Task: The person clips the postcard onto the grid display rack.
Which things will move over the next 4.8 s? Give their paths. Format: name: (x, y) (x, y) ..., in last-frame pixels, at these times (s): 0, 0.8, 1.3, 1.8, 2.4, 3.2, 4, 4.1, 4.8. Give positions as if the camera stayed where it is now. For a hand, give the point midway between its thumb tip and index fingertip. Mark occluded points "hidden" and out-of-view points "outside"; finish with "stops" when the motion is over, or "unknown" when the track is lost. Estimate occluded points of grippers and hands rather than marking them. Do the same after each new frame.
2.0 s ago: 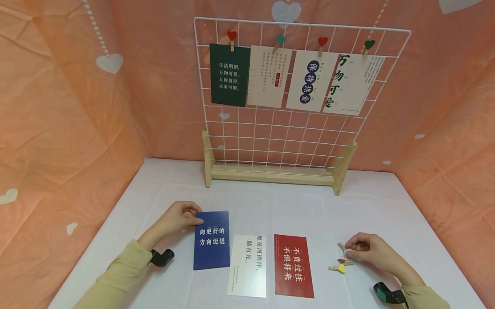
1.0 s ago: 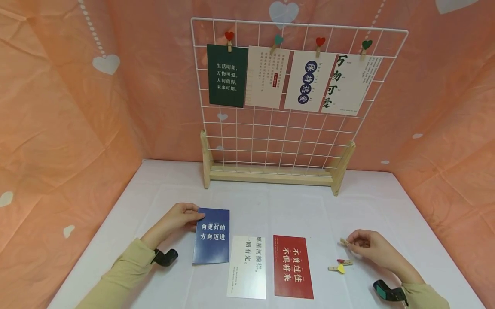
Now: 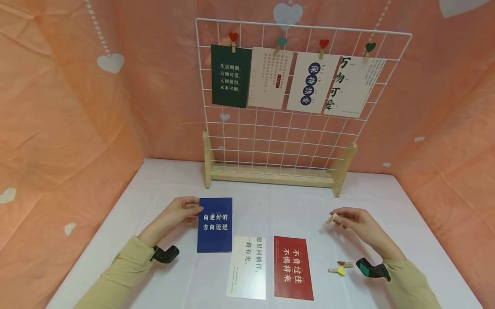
blue postcard: (215, 225) (220, 206) (224, 198) (229, 188) (230, 175) (231, 159) (229, 148) stops
wooden clip with white heart: (332, 219) (309, 204) (296, 190) (287, 174) (275, 162) (265, 145) (256, 136) (255, 134) (248, 126)
left hand: (200, 208) (202, 190) (205, 182) (209, 173) (211, 163) (213, 145) (212, 134) (212, 133) (213, 130)
right hand: (330, 217) (308, 201) (296, 187) (286, 172) (275, 159) (266, 142) (256, 132) (255, 131) (248, 122)

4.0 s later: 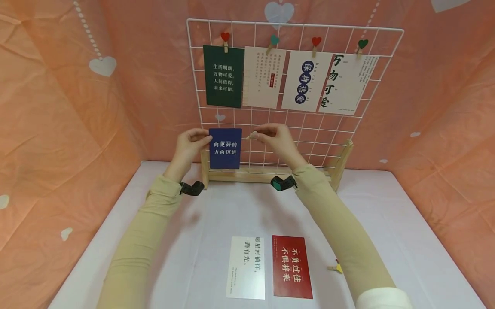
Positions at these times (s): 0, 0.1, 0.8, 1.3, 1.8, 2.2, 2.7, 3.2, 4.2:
wooden clip with white heart: (251, 136) (250, 134) (243, 126) (240, 124) (235, 122) stops
right hand: (251, 132) (251, 131) (243, 122) (240, 120) (235, 118) (236, 118) (234, 118) stops

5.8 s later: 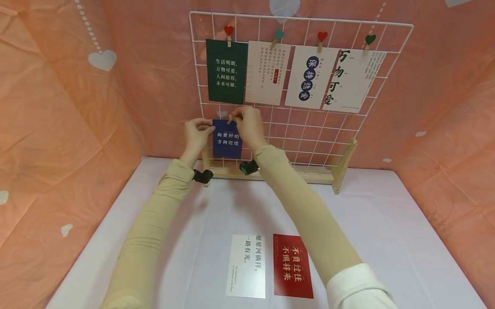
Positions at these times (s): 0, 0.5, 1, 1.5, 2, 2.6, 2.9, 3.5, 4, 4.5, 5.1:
left hand: (211, 124) (211, 125) (210, 125) (208, 127) (209, 136) (222, 164) (225, 178) (230, 203) (232, 214) (233, 223) (233, 232)
right hand: (228, 114) (228, 114) (236, 114) (245, 115) (262, 126) (287, 147) (303, 158) (334, 189) (352, 215) (350, 245) (345, 257)

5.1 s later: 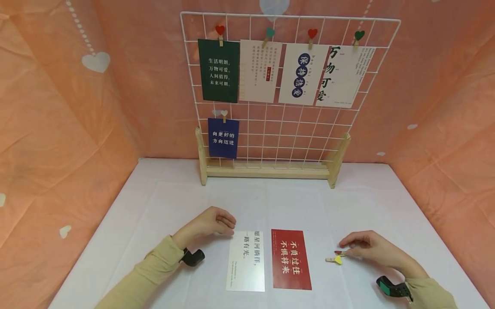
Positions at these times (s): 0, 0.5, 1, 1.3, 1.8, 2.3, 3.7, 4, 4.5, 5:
white postcard with green text: (246, 260) (246, 260) (246, 260) (246, 260) (246, 260) (246, 260) (247, 251) stops
wooden clip with red heart: (342, 253) (340, 252) (340, 252) (340, 251) (341, 251) (342, 249) (341, 240) (341, 240) stops
right hand: (341, 250) (337, 251) (335, 252) (334, 254) (333, 254) (335, 252) (334, 243) (335, 243) (335, 241) (337, 236)

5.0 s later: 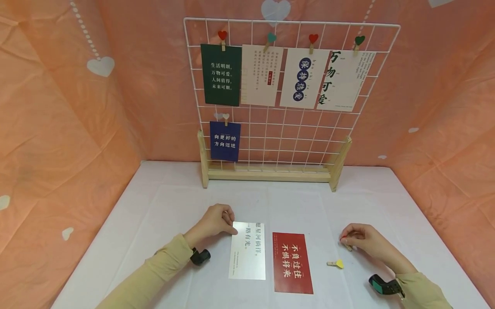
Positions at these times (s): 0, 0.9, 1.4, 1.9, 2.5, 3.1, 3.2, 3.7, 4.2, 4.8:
white postcard with green text: (247, 251) (247, 244) (246, 235) (247, 229) (247, 225) (247, 223) (247, 223) (248, 219) (248, 214) (252, 203)
wooden clip with red heart: (346, 244) (346, 244) (347, 246) (346, 242) (338, 235) (327, 226) (324, 225) (316, 215) (307, 207) (303, 199)
left hand: (232, 228) (234, 223) (232, 216) (232, 211) (231, 209) (232, 207) (232, 207) (232, 203) (234, 196) (233, 189)
right hand: (338, 239) (340, 239) (342, 242) (342, 240) (336, 233) (326, 224) (324, 222) (316, 214) (307, 205) (303, 197)

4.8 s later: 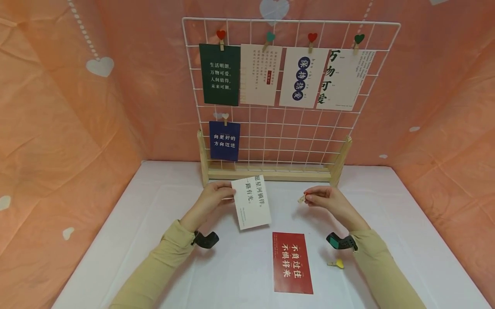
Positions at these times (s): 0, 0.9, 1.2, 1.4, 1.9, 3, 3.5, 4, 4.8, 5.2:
white postcard with green text: (251, 203) (251, 185) (253, 177) (254, 174) (258, 167) (264, 151) (267, 146) (267, 144) stops
wooden clip with red heart: (302, 198) (293, 177) (289, 171) (287, 167) (284, 158) (280, 135) (281, 125) stops
left hand: (232, 189) (233, 173) (234, 166) (236, 163) (240, 156) (248, 139) (251, 133) (252, 131) stops
right hand: (303, 197) (292, 174) (289, 167) (287, 164) (285, 155) (281, 132) (282, 122) (282, 118) stops

